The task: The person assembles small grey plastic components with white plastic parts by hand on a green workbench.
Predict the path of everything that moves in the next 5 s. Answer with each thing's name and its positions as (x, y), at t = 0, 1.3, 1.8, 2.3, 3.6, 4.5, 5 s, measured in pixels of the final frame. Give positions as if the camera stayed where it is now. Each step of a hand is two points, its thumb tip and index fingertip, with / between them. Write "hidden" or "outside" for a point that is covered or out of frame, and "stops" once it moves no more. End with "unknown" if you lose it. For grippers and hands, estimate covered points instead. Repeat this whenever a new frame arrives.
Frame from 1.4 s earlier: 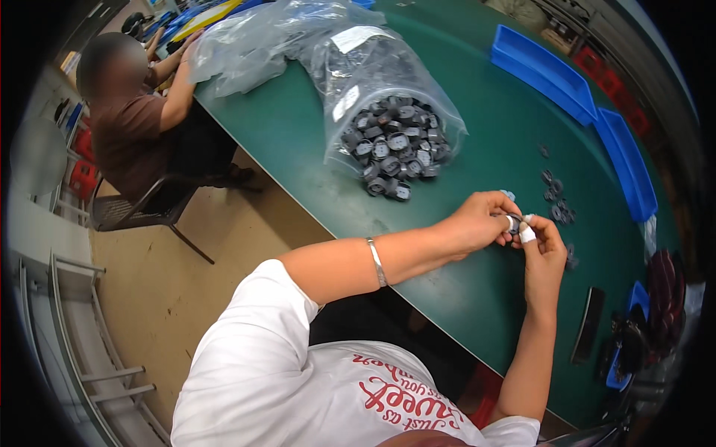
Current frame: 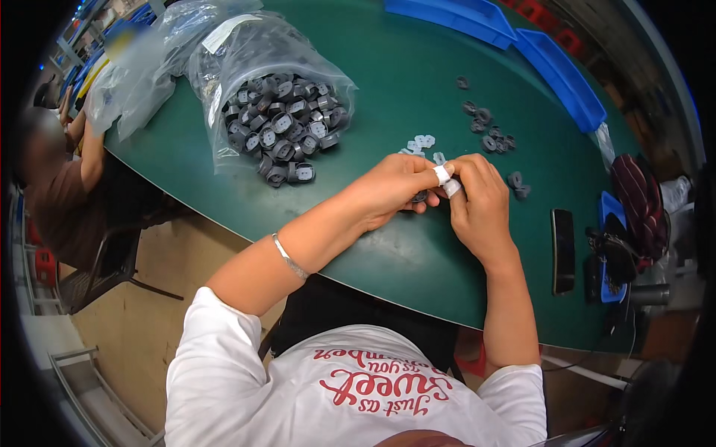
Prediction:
dark grey plastic housing: (445, 179) (441, 160) (382, 131) hidden hidden hidden hidden
dark grey plastic housing: (420, 197) (413, 165) hidden hidden (430, 177) (431, 187) (429, 188)
small whitish plastic insert: hidden hidden hidden hidden (442, 177) (434, 185) (429, 189)
left hand: (447, 171)/(446, 187) (439, 175)/(445, 150) (380, 141)/(382, 113) (310, 125)/(321, 93) (427, 191)/(431, 162) (429, 192)/(435, 173) (427, 191)/(434, 177)
right hand: (457, 181)/(453, 167) (464, 163)/(461, 143) (463, 158)/(465, 142) (445, 163)/(443, 148) (454, 178)/(453, 169) (444, 186)/(443, 179) (445, 185)/(439, 178)

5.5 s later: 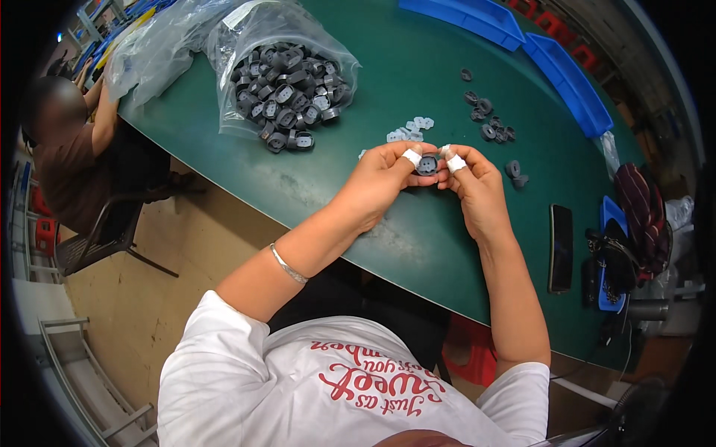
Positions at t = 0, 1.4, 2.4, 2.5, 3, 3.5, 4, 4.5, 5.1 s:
dark grey plastic housing: (426, 165) (441, 167) hidden hidden hidden hidden hidden hidden hidden
bunch of dark grey plastic housings: (490, 120) (490, 120) (490, 120) (490, 120) (490, 120) (509, 158) (507, 171) stops
left hand: (425, 159)/(431, 149) (426, 178)/(437, 154) (277, 73)/(273, 47) (284, 81)/(285, 55) (484, 88)/(471, 67) (503, 144)/(504, 139) (413, 129)/(414, 102) (467, 151)/(466, 130) (452, 130)/(454, 115)
right hand: (447, 157)/(440, 151) (452, 164)/(449, 149) (463, 154)/(460, 144) (460, 154)/(457, 144) (437, 167)/(439, 157) (419, 183)/(421, 171) (447, 160)/(447, 154) (518, 141)/(513, 132) (464, 162)/(466, 153)

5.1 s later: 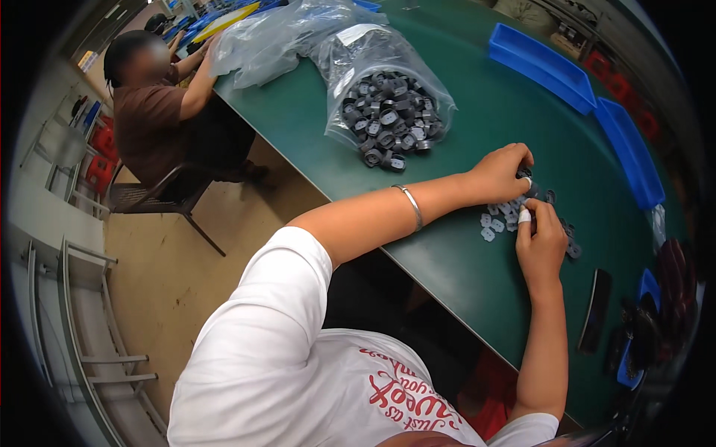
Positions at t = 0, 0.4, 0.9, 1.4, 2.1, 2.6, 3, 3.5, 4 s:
dark grey plastic housing: (524, 173) (509, 165) (515, 179) (521, 186) (526, 185) (526, 191) (531, 196) (527, 199) (520, 200)
small whitish plastic insert: hidden hidden (516, 212) (536, 203) (543, 199) (537, 196) (532, 198) (526, 199) (519, 201)
left hand: (524, 183)/(527, 169) (518, 176)/(520, 163) (517, 192)/(525, 176) (516, 196)/(526, 182) (521, 189)/(530, 176) (519, 191)/(529, 182) (520, 198)/(532, 182) (522, 203)/(531, 192) (523, 201)/(527, 195)
right hand: (529, 213)/(532, 205) (522, 223)/(526, 215) (515, 223)/(522, 213) (531, 205)/(536, 197) (548, 205)/(550, 196) (541, 203)/(544, 194) (540, 203)/(544, 197) (535, 204)/(538, 198) (533, 205)/(531, 194)

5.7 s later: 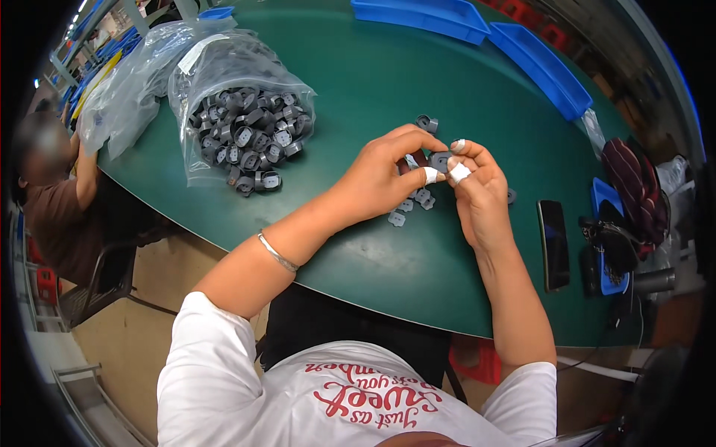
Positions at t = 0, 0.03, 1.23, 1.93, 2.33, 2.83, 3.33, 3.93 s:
dark grey plastic housing: (427, 124) (427, 124) (427, 124) (420, 131) (416, 135) (422, 137) (421, 141) (428, 148)
small whitish plastic insert: hidden hidden hidden hidden hidden hidden (418, 175) (442, 157)
left hand: (438, 176)/(444, 150) (438, 176)/(445, 152) (394, 135)/(409, 113) (412, 108)/(410, 115) (420, 120)/(424, 121) (421, 129)/(426, 126) (420, 138)/(428, 130) (422, 154)/(431, 137)
right hand: (455, 165)/(454, 148) (456, 164)/(454, 149) (446, 178)/(443, 166) (455, 165)/(453, 155) (438, 186)/(434, 172) (441, 182)/(435, 171) (440, 186)/(431, 173) (453, 167)/(452, 154)

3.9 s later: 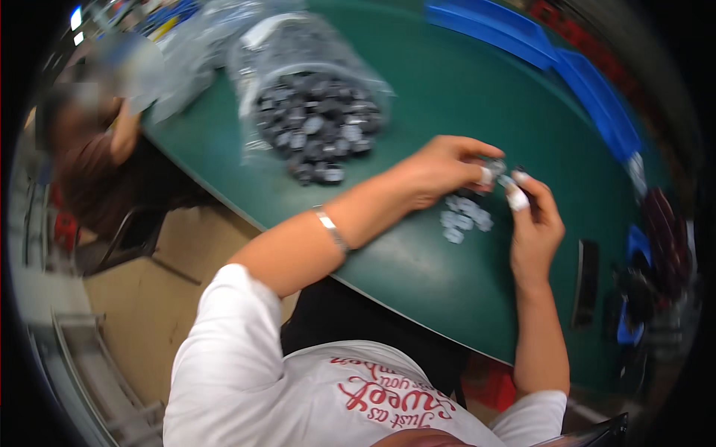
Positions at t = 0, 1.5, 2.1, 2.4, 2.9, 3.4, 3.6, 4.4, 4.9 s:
dark grey plastic housing: (493, 170) (495, 188) (492, 186) (492, 184) (498, 186) (508, 179) (505, 184) (423, 121) hidden
dark grey plastic housing: hidden hidden hidden hidden hidden (474, 172) (470, 177) (424, 164) (387, 156)
left hand: (487, 175)/(497, 158) (488, 196)/(500, 179) (494, 183)/(496, 179) (496, 186)/(497, 180) (499, 180)/(501, 173) (511, 193)/(510, 181) (503, 202)/(510, 178) (408, 133)/(423, 108) (386, 169)/(425, 138)
right hand: (514, 193)/(515, 180) (505, 192)/(511, 187) (503, 190)/(501, 182) (505, 188)/(504, 179) (502, 191)/(501, 185) (516, 192)/(521, 176) (523, 185)/(523, 169) (518, 184)/(520, 170) (499, 198)/(495, 185)

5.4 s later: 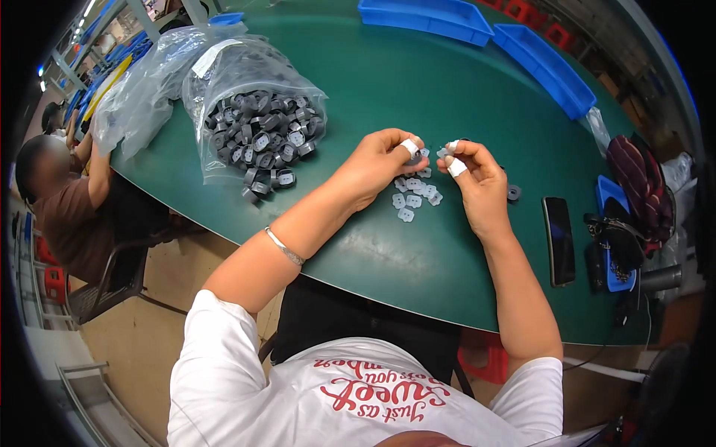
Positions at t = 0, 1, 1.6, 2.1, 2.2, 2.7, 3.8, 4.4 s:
dark grey plastic housing: (415, 155) (433, 156) (433, 165) (428, 167) (427, 164) (426, 165) (431, 164) (433, 165)
small whitish plastic insert: (443, 153) (439, 159) (434, 166) hidden hidden hidden hidden hidden
left hand: (419, 148)/(423, 145) (425, 155)/(432, 148) (422, 160)/(433, 155) (428, 170)/(432, 158) (427, 169)/(430, 158) (428, 164)/(430, 156) (430, 171)/(435, 148) (426, 177)/(439, 146)
right hand: (451, 158)/(450, 148) (449, 163)/(447, 154) (445, 170)/(447, 162) (441, 166)/(442, 164) (438, 166)/(439, 165) (441, 168)/(437, 164) (448, 160)/(442, 156) (446, 165)/(446, 152)

